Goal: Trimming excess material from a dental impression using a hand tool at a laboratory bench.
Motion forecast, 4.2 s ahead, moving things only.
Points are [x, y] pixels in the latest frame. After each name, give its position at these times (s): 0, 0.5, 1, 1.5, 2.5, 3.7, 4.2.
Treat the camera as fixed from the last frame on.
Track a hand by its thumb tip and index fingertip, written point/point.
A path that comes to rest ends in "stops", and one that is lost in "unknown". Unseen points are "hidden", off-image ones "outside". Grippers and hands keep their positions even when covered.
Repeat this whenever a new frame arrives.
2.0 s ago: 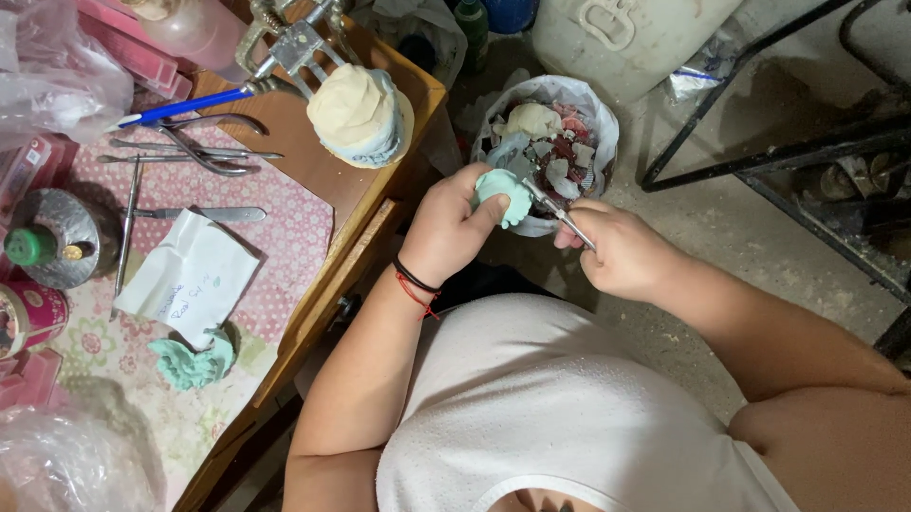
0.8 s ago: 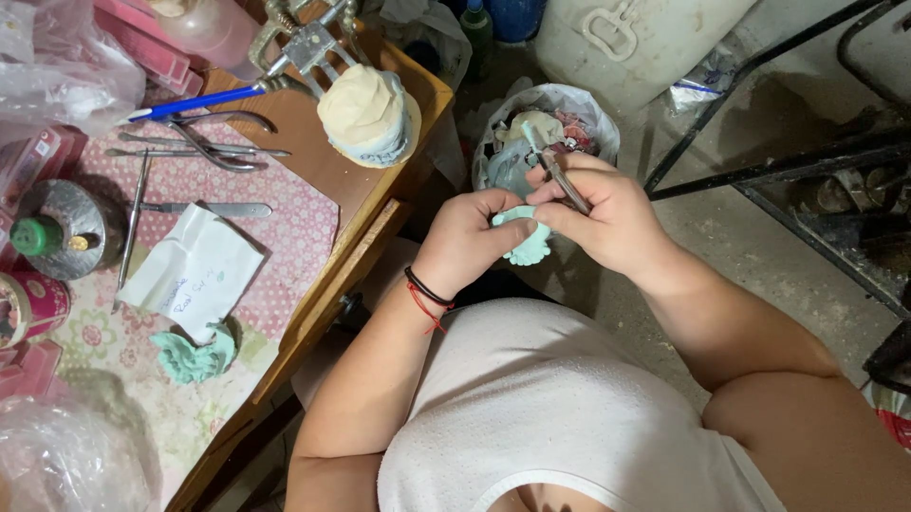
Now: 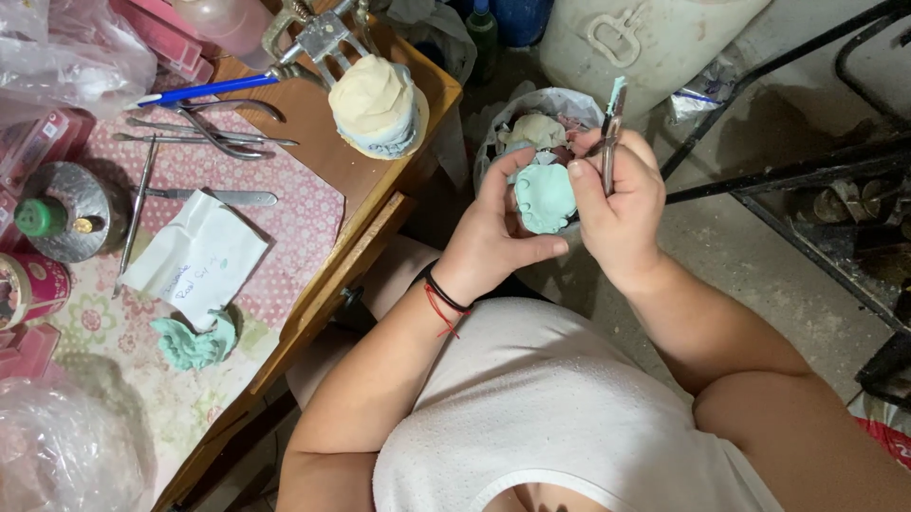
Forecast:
mint green full-palate dental cast: [544, 196] [521, 188] [505, 183] [503, 184] [514, 193] [527, 197] [534, 203]
large steel cutting pliers: [609, 145] [596, 155] [561, 206] [555, 203] [573, 207] [572, 210] [569, 217]
left hand: [571, 243]/[535, 158] [551, 217]/[510, 137] [534, 201]/[486, 128] [535, 201]/[482, 130] [533, 219]/[524, 133] [544, 228]/[536, 140] [550, 235]/[542, 147]
right hand: [576, 157]/[578, 169] [567, 181]/[556, 180] [573, 252]/[545, 208] [570, 253]/[541, 219] [601, 236]/[572, 229] [587, 244]/[568, 223] [588, 248]/[567, 225]

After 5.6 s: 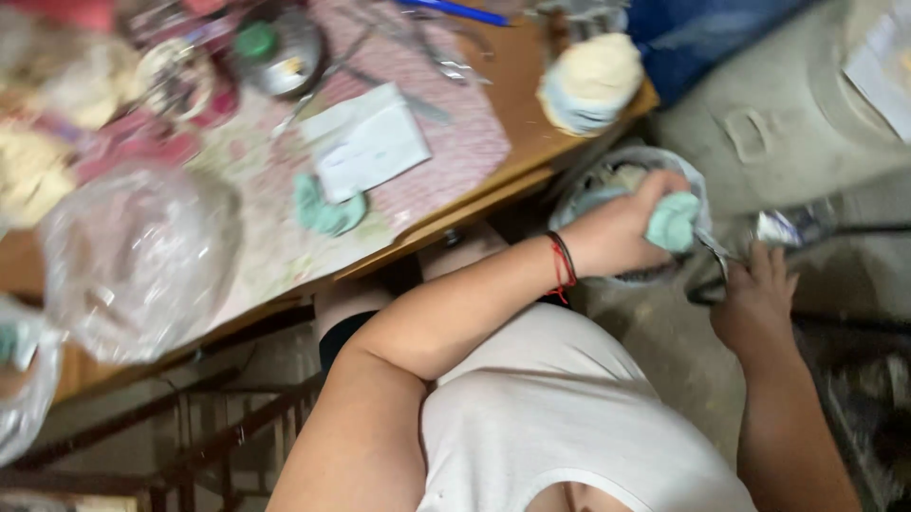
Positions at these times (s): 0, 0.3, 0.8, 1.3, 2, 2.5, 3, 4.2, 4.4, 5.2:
mint green full-palate dental cast: [673, 222] [647, 213] [519, 179] [384, 143] stops
large steel cutting pliers: [715, 252] [712, 247] [571, 173] [473, 92] [452, 98] stops
empty clear plastic bag: [135, 263] [135, 263] [135, 263] [135, 263] [115, 292] [628, 299] [781, 272] [688, 240] [669, 240] [218, 408]
left hand: [668, 257]/[683, 193] [648, 264]/[645, 175] [408, 126]/[422, 96] [87, 298]/[71, 286] [85, 387]/[41, 356] [556, 320]/[554, 271] [696, 215]/[709, 229] [637, 259]/[631, 237] [637, 277]/[621, 283] [106, 499]/[57, 433]
right hand: [735, 306]/[730, 275] [708, 285]/[713, 238] [552, 224]/[549, 167] [472, 136]/[487, 100] [274, 293]/[260, 151] [679, 295]/[721, 279] [824, 299]/[875, 291] [665, 254]/[669, 266] [634, 248]/[664, 243] [357, 222]/[372, 181]

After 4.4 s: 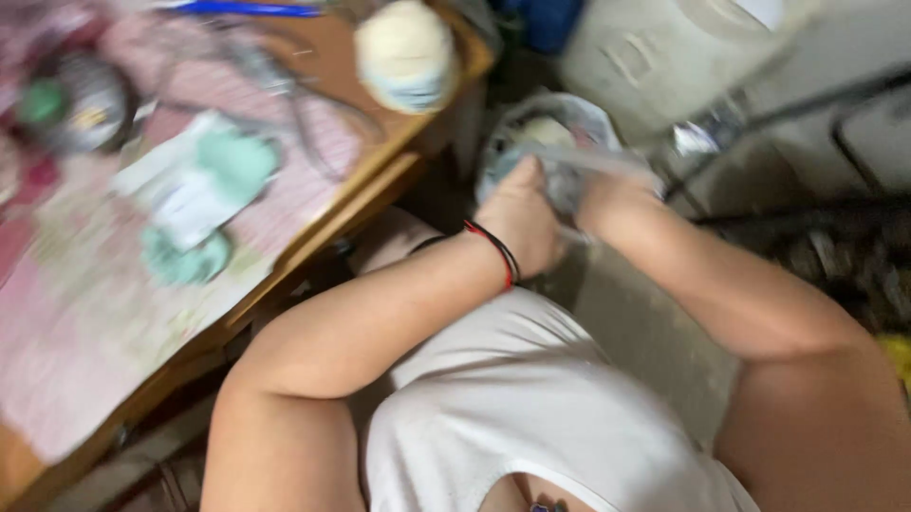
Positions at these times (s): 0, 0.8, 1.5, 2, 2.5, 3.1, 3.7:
mint green full-palate dental cast: [236, 162] [236, 162] [177, 207] [198, 401] [213, 438] [235, 481] [232, 458]
empty clear plastic bag: [572, 185] [124, 493] outside stops
wooden drawer: [330, 235] [330, 235] [330, 235] [330, 235] [345, 251] [386, 309] [392, 314]
left hand: [545, 231]/[536, 240] outside outside [228, 428]/[176, 367] [217, 453]/[189, 424] [232, 488]/[216, 461] [232, 463]/[216, 440]
right hand: [542, 202]/[571, 189] [195, 266]/[196, 220] [211, 262]/[100, 172] [219, 456]/[148, 388] [370, 281]/[362, 268] [437, 263]/[441, 260] [431, 317]/[458, 286]

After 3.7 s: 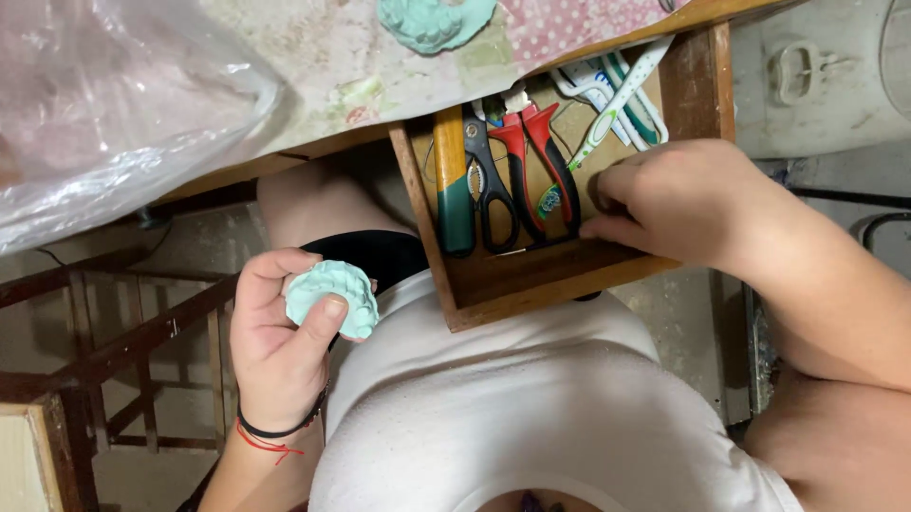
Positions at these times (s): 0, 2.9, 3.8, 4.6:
mint green full-palate dental cast: [332, 297] [538, 324] [732, 178] [884, 146]
yellow and grey utility knife: hidden outside [851, 254] [880, 168]
left hand: [338, 303]/[313, 266] [533, 331]/[541, 313] [749, 182]/[768, 152] outside
right hand: [587, 231]/[635, 210] outside [876, 224]/[848, 205] [815, 207]/[863, 167]

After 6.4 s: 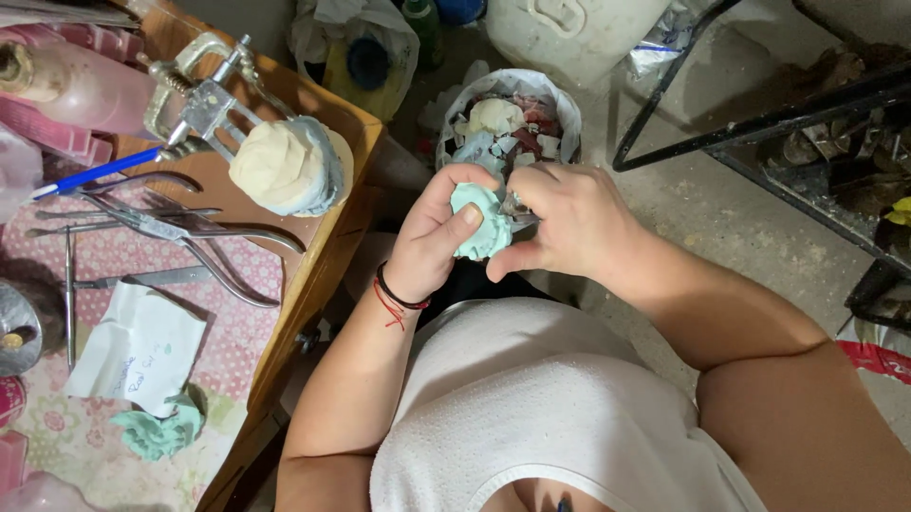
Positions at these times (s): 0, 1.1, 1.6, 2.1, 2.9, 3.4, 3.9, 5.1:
mint green full-palate dental cast: [481, 220] [474, 179] [482, 214] [477, 247] [466, 213] [463, 209] [469, 233] [462, 210]
yellow and grey utility knife: [518, 213] [557, 204] [554, 181] [518, 233] [499, 201] [502, 201] [506, 220] [498, 200]
left hand: [475, 207]/[490, 178] [462, 170]/[464, 153] [476, 203]/[489, 170] [473, 232]/[498, 197] [455, 196]/[464, 171] [451, 195]/[454, 171] [465, 220]/[481, 192] [449, 195]/[453, 175]
right hand: [485, 283]/[523, 198] [545, 168]/[544, 174] [552, 185]/[542, 183] [489, 308]/[521, 223] [485, 235]/[512, 214] [483, 216]/[518, 215] [475, 289]/[514, 203] [483, 216]/[511, 216]

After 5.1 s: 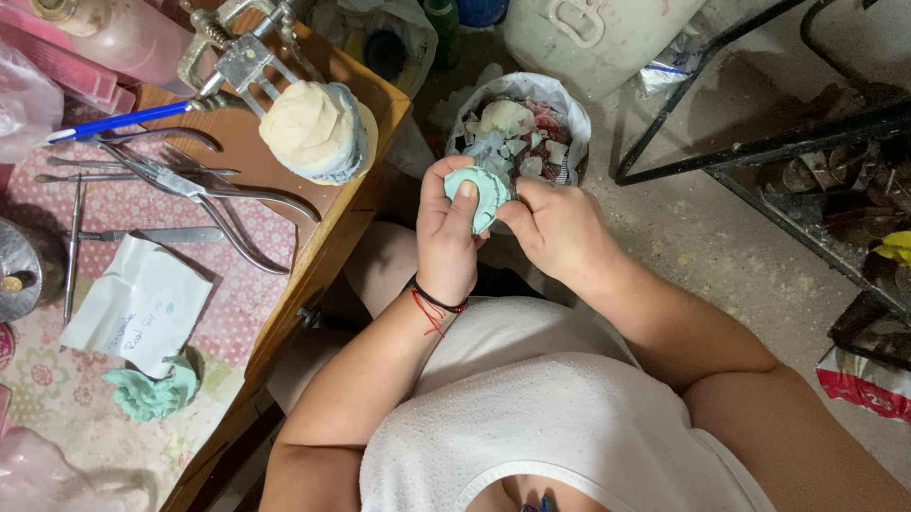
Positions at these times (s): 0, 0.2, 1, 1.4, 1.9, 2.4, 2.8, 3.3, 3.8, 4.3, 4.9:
mint green full-palate dental cast: [477, 198] [475, 198] [488, 209] [482, 197] [478, 193] [481, 202] [471, 197] [488, 218] [483, 212] [477, 202] [469, 201]
left hand: [466, 182]/[471, 162] [465, 184]/[469, 162] [484, 191]/[498, 171] [474, 179]/[484, 161] [467, 177]/[477, 159] [472, 184]/[485, 166] [461, 182]/[470, 166] [481, 201]/[499, 179] [477, 196]/[491, 174] [469, 185]/[477, 165] [458, 187]/[461, 165]
right hand: [499, 205]/[524, 209] [499, 204]/[532, 209] [498, 240]/[537, 199] [496, 212]/[527, 199] [498, 200]/[529, 196] [491, 220]/[530, 189] [493, 203]/[524, 194] [496, 259]/[527, 199] [493, 240]/[520, 204] [495, 216]/[514, 216] [492, 213]/[522, 198]

